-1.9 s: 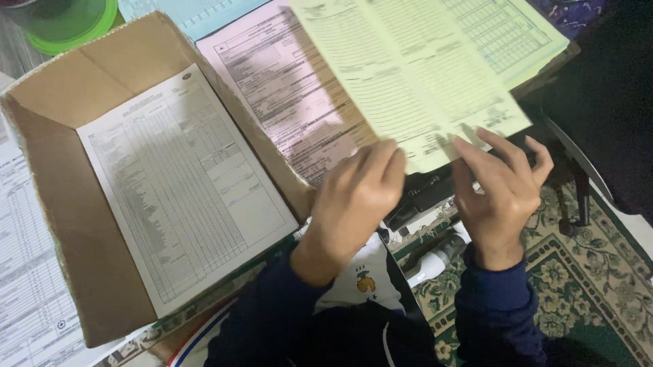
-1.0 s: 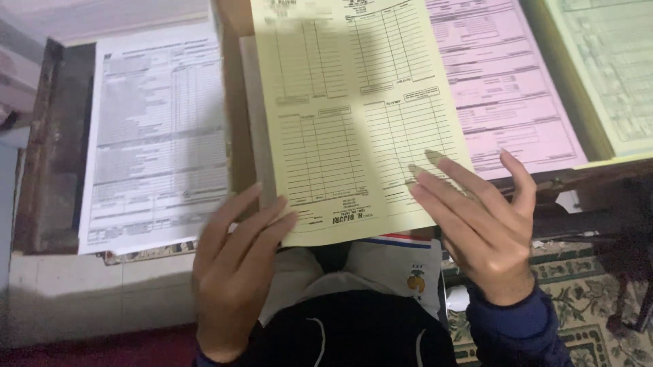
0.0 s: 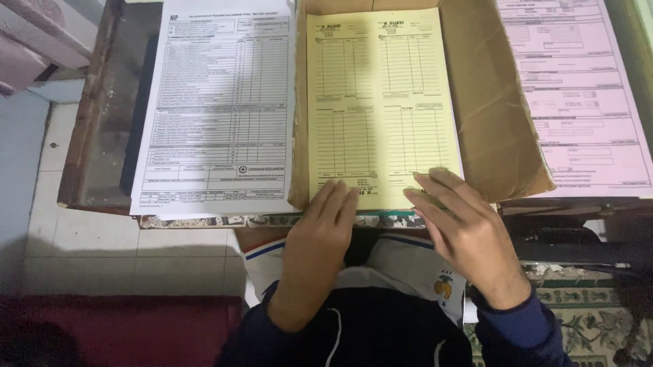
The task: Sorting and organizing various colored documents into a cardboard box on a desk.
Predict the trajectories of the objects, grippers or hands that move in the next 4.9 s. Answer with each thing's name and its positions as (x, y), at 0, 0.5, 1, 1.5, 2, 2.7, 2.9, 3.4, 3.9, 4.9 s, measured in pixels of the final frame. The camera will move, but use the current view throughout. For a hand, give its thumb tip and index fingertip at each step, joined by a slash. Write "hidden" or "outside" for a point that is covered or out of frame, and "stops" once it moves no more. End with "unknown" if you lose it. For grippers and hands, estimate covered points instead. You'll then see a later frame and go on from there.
pink form with dark section bars: (569, 94) (569, 94) (569, 94) (635, 111) (626, 127) (399, 127) (379, 124) (381, 105) (378, 104) (325, 122)
left hand: (342, 215)/(354, 190) (454, 251)/(465, 232) (566, 205)/(613, 191) (602, 188)/(588, 207) outside/(635, 249) (369, 242)/(374, 228) (370, 234)/(381, 200) (341, 212)/(361, 187) (334, 210)/(354, 189) (185, 230)/(191, 202)
right hand: (422, 211)/(408, 191) (547, 209)/(570, 166) (568, 192)/(575, 200) (587, 204)/(594, 198) (605, 231)/(608, 225) (427, 205)/(415, 207) (405, 226)/(406, 206) (407, 215)/(410, 182) (402, 213)/(404, 178) (245, 229)/(221, 207)

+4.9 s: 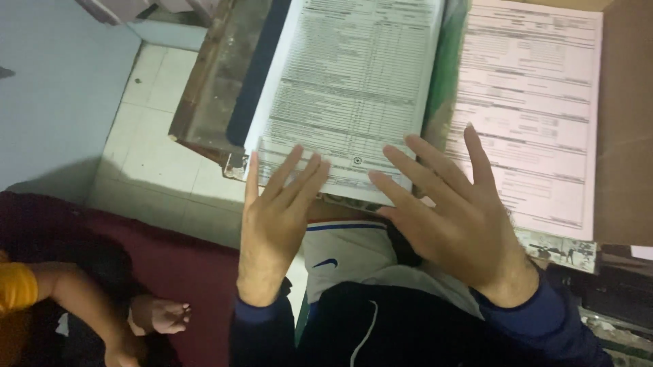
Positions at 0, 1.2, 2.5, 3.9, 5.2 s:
white checklist form: (352, 84) (544, 120) (529, 111) stops
yellow sheet with dense grid table: outside outside outside outside (476, 115)
left hand: (303, 190)/(327, 165) (505, 231)/(537, 223) (594, 245)/(623, 216) outside (472, 221)/(517, 206)
right hand: (374, 205)/(372, 178) (638, 237)/(626, 239) outside outside (558, 244)/(592, 203)

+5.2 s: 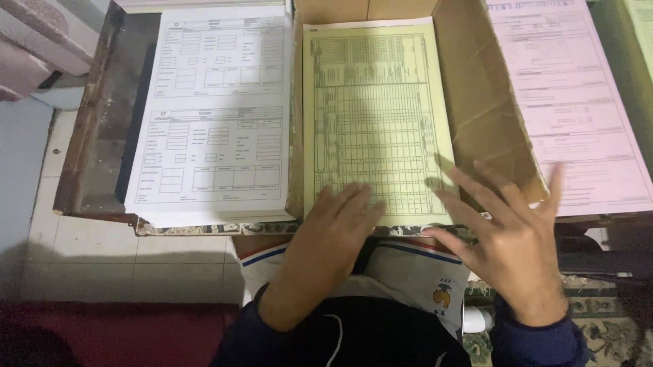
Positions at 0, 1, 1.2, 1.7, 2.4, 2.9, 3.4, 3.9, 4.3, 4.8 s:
yellow sheet with dense grid table: (374, 120) (327, 119) (327, 119) (327, 119) (327, 119) (327, 119) hidden hidden hidden hidden
pink form with faint print: (561, 107) (561, 107) (622, 119) (637, 146) (414, 126) (371, 135) (369, 110) stops
white two-part receipt form: (214, 108) (214, 108) (214, 108) (214, 108) (214, 108) (214, 108) (214, 108) (214, 108) (214, 108) (203, 135)
left hand: (351, 226)/(382, 203) (577, 221)/(591, 220) (600, 212)/(587, 220) outside/(636, 263) (369, 265)/(386, 244) (357, 264)/(366, 222) (337, 211)/(349, 186) (279, 232)/(271, 213) (225, 232)/(188, 181) (129, 227)/(150, 219)
right hand: (420, 230)/(433, 188) (570, 219)/(575, 189) (611, 221)/(596, 200) (609, 247)/(601, 259) (506, 205)/(503, 222) (426, 236)/(422, 204) (408, 217)/(413, 187) (406, 210)/(414, 198) (256, 240)/(223, 197) (218, 189)/(195, 196)

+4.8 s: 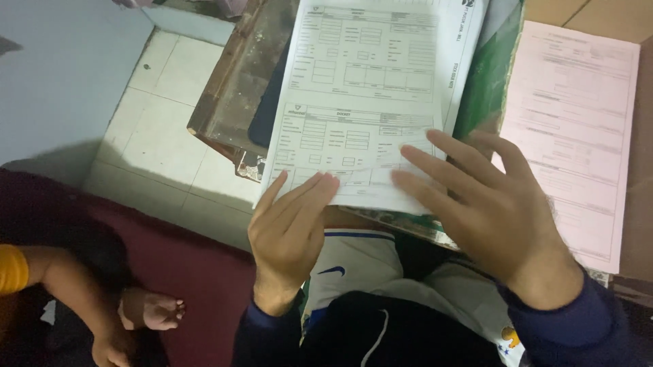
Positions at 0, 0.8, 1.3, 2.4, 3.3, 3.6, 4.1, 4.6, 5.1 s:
white two-part receipt form: (362, 107) (533, 146) (505, 161) (424, 159) stops
left hand: (308, 187)/(335, 186) (534, 293)/(553, 288) (469, 264)/(515, 250) outside outside outside outside outside outside
right hand: (411, 178)/(399, 180) outside (641, 287)/(623, 269) outside outside outside outside outside outside

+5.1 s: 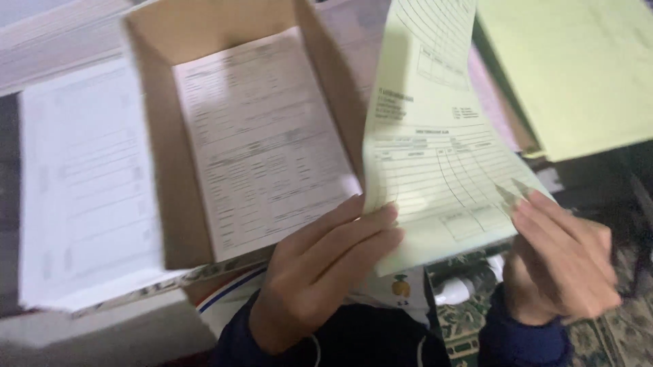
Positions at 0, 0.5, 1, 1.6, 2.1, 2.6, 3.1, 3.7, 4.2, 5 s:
yellow two-part delivery form: (434, 122) (304, 106) (295, 99) (288, 92) stops
pink eight-panel sheet: (352, 51) (352, 51) (352, 51) (352, 51) (352, 51) (514, 52) (525, 58) (564, 70) (408, 116) (238, 129)
left hand: (381, 254)/(396, 230) (234, 243)/(250, 233) (283, 226)/(280, 201) (291, 214)/(278, 199) (453, 182)/(462, 168) (463, 137)/(466, 165) (461, 147)/(459, 169) (551, 189)/(548, 172) (354, 290)/(370, 243) (285, 229)/(272, 215)
right hand: (529, 208)/(509, 217) (382, 190)/(371, 204) (354, 201)/(337, 180) (380, 204)/(383, 195) (488, 142)/(488, 109) (517, 133)/(510, 129) (522, 149)/(521, 133) (543, 146)/(552, 144) (452, 209)/(442, 209) (338, 221)/(337, 179)

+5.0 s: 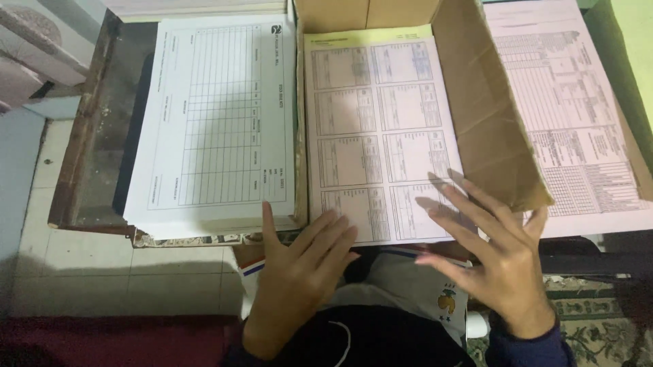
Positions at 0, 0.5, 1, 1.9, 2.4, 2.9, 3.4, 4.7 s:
pink eight-panel sheet: (382, 135) (372, 119) (348, 134) (348, 134) (348, 134) (348, 134) hidden hidden
white ledger form with black logo: (216, 117) (216, 117) (216, 117) (300, 159) (416, 142) (392, 147) (383, 122) (470, 137)
yellow sheet with faint ruled table: (635, 82) (635, 82) (635, 82) (635, 82) (635, 82) (635, 82) (635, 82) outside
left hand: (359, 252)/(355, 232) (327, 232)/(338, 214) (223, 230)/(196, 192) (272, 297)/(274, 292) (371, 275)/(378, 272) (375, 257)/(365, 226) (338, 231)/(353, 214) (646, 267)/outside
right hand: (411, 258)/(428, 213) (419, 231)/(427, 196) (311, 251)/(305, 239) (317, 262)/(297, 253) (498, 212)/(466, 212) (443, 263)/(454, 216) (437, 230)/(452, 210) outside

